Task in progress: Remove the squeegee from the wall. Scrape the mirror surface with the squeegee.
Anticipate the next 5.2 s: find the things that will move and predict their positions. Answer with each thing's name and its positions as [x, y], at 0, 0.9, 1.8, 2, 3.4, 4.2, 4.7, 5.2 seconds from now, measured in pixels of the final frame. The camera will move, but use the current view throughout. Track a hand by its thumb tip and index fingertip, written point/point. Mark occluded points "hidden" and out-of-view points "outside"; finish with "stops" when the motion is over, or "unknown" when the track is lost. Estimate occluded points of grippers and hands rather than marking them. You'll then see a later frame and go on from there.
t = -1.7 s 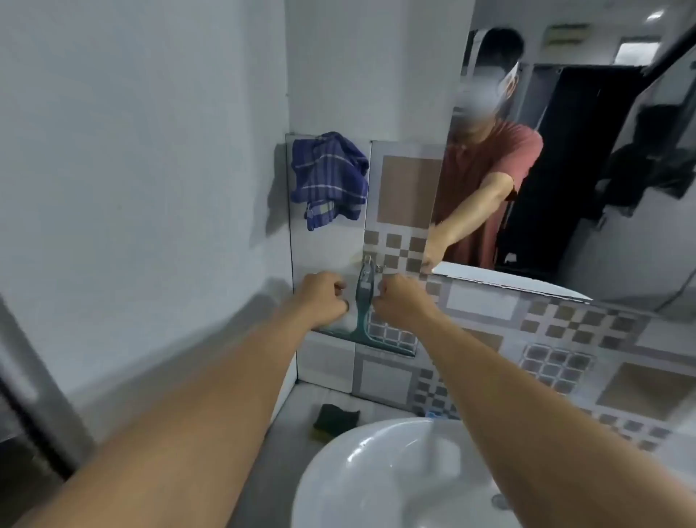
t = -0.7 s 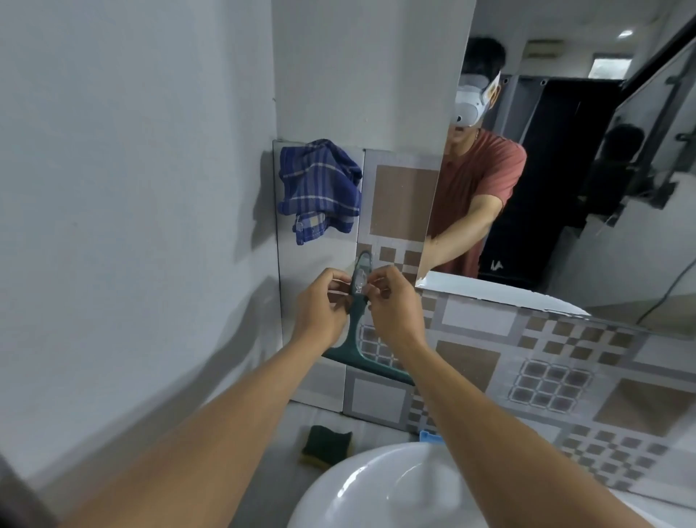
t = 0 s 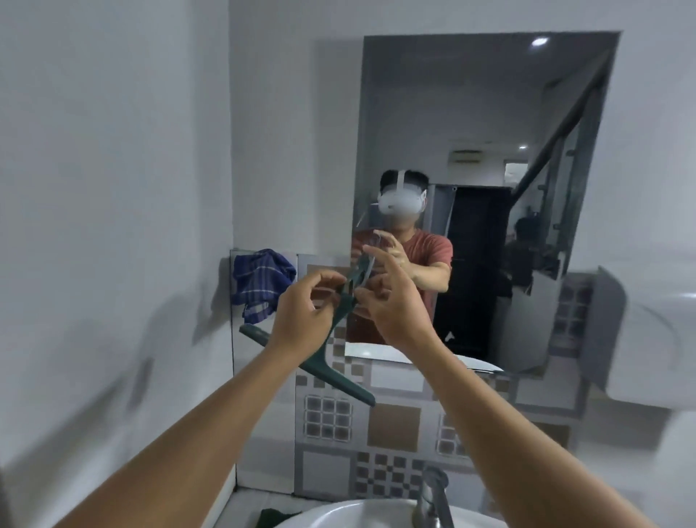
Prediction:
teal squeegee: [325, 340] [389, 270] [394, 208] [401, 181] [389, 109] [409, 103] [443, 105] [472, 107]
left hand: [339, 297]/[343, 283] [415, 272]/[432, 234] [407, 212]/[419, 199] [396, 200]/[404, 167] [397, 251]/[396, 208] [396, 254]/[394, 210] [397, 249]/[396, 210] [389, 223]/[385, 173]
right hand: [359, 293]/[363, 248] [451, 265]/[462, 225] [439, 223]/[443, 188] [438, 194]/[442, 170] [424, 97]/[409, 85] [448, 99]/[429, 84] [484, 107]/[468, 87] [512, 120]/[496, 93]

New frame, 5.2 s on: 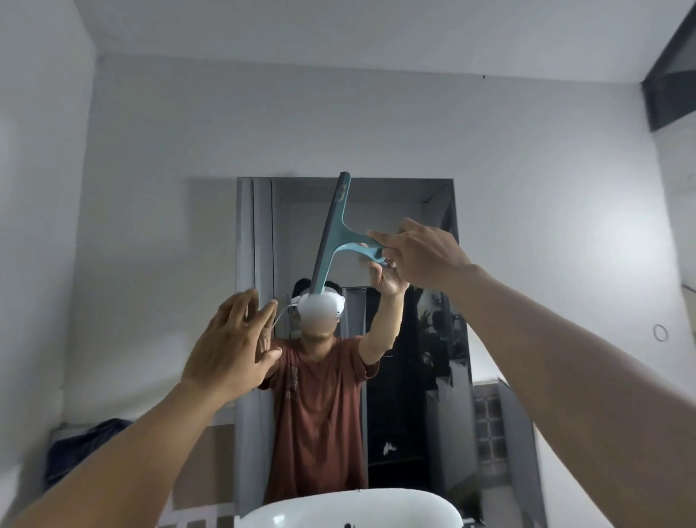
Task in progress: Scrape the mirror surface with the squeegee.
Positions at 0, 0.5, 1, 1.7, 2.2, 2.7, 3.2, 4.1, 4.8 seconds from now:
teal squeegee: [347, 238] [387, 235] [402, 239] [425, 227] [427, 248] [424, 279] [405, 302] [341, 338] [300, 355]
left hand: [280, 360]/[270, 303] [277, 365]/[270, 305] [277, 366]/[269, 304] [274, 369]/[269, 305] [276, 363]/[267, 304] [276, 367]/[268, 306] [254, 301]/[259, 265] [244, 280]/[255, 248] [241, 282]/[254, 253]
right hand: [386, 248]/[368, 224] [425, 250]/[414, 229] [443, 256]/[427, 244] [467, 242]/[452, 225] [448, 278]/[442, 259] [431, 313]/[425, 301] [396, 329]/[389, 333] [315, 366]/[336, 353] [287, 393]/[310, 365]

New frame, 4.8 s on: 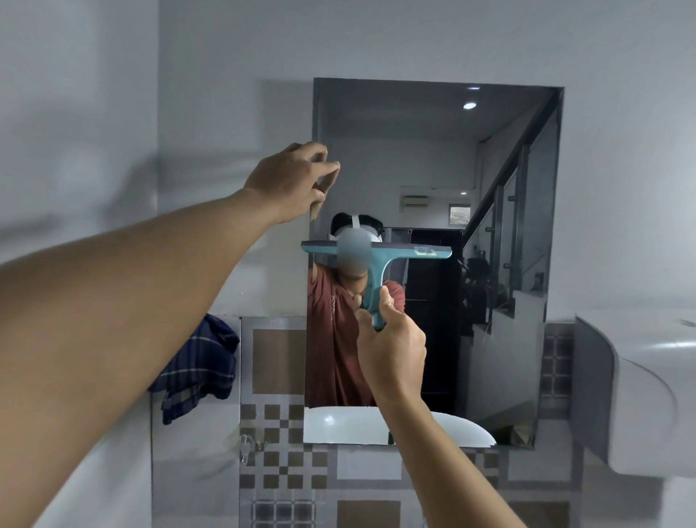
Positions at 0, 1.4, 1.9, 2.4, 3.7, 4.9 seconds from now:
teal squeegee: [376, 271] [470, 297] [503, 315] [505, 344] [365, 359] [486, 379]
left hand: [318, 194]/[331, 164] [342, 282]/[343, 225] [342, 283]/[347, 227] [340, 279]/[346, 227] [330, 266]/[346, 223] [351, 319]/[361, 265]
right hand: [364, 305]/[385, 282] [515, 328]/[500, 298] [534, 357]/[530, 326] [506, 385]/[518, 358] [357, 403]/[377, 367] [526, 414]/[511, 378]

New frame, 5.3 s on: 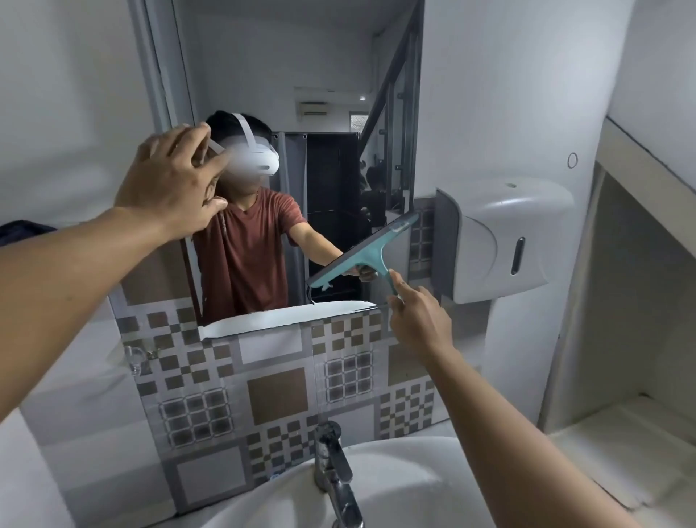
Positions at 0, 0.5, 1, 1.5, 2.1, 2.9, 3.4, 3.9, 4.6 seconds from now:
teal squeegee: [377, 262] [375, 281] [358, 304] [331, 317] [296, 336] [257, 337] [253, 339] [231, 367] [258, 370]
left hand: [221, 206]/[226, 147] [219, 207]/[220, 144] [222, 221]/[224, 158] [211, 210]/[218, 155] [209, 207]/[217, 150] [214, 209]/[216, 155] [212, 210]/[216, 158] [214, 212]/[215, 159] [246, 322]/[261, 300]
right hand: [395, 292]/[393, 264] [381, 315]/[383, 291] [347, 333]/[353, 321] [306, 341]/[320, 331] [269, 362]/[271, 358] [219, 372]/[219, 366] [217, 370]/[251, 354] [216, 407]/[237, 372] [290, 391]/[291, 373]

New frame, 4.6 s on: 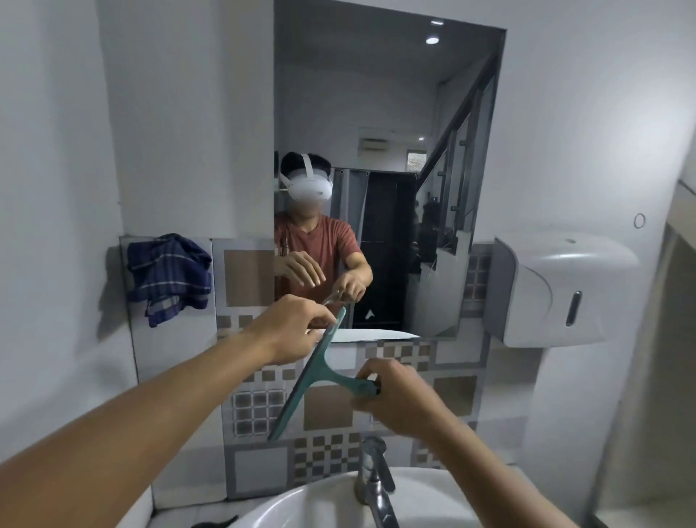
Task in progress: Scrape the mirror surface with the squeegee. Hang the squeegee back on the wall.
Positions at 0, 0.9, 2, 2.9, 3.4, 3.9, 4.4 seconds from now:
teal squeegee: [328, 375] [335, 398] [203, 445] [205, 397] [210, 397] [210, 393] [212, 381]
left hand: [323, 333]/[336, 317] [354, 350]/[362, 338] [207, 394]/[211, 367] [217, 367]/[217, 336] [214, 381]/[217, 350] [218, 378]/[219, 351] [159, 304]/[174, 295]
right hand: [354, 397]/[354, 382] [377, 310]/[372, 286] [225, 370]/[216, 344] [230, 350]/[227, 325] [232, 368]/[224, 338] [234, 368]/[227, 342] [217, 282]/[208, 266]

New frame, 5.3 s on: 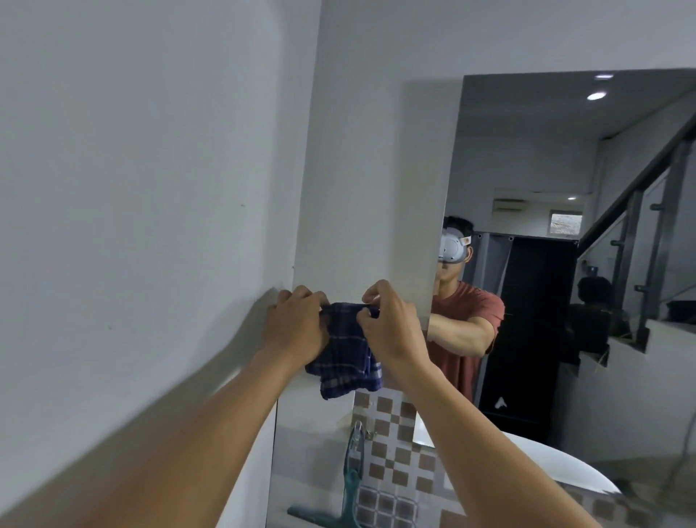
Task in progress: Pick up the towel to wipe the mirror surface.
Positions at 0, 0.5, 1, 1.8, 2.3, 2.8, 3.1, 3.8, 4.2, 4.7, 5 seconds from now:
blue plaid towel: [346, 349] [432, 341] [578, 288] [512, 143] [512, 149] [509, 125] [556, 115] [693, 141] outside [600, 183] [531, 165]
left hand: [325, 310]/[327, 303] [443, 287]/[442, 288] [600, 248]/[600, 251] [514, 364]/[511, 284] [513, 338]/[509, 269] [511, 342]/[507, 270] [513, 340]/[509, 269] [512, 318]/[507, 264] [502, 305]/[492, 254] [483, 338]/[485, 279] [474, 352]/[481, 299]
right hand: [367, 309]/[364, 300] [483, 312]/[474, 302] [569, 294]/[639, 246] [504, 135]/[524, 99] [486, 156]/[496, 121] [485, 117]/[492, 86] [536, 101]/[546, 69] [689, 115]/outside outside [576, 164]/[613, 130] [507, 155]/[526, 123]

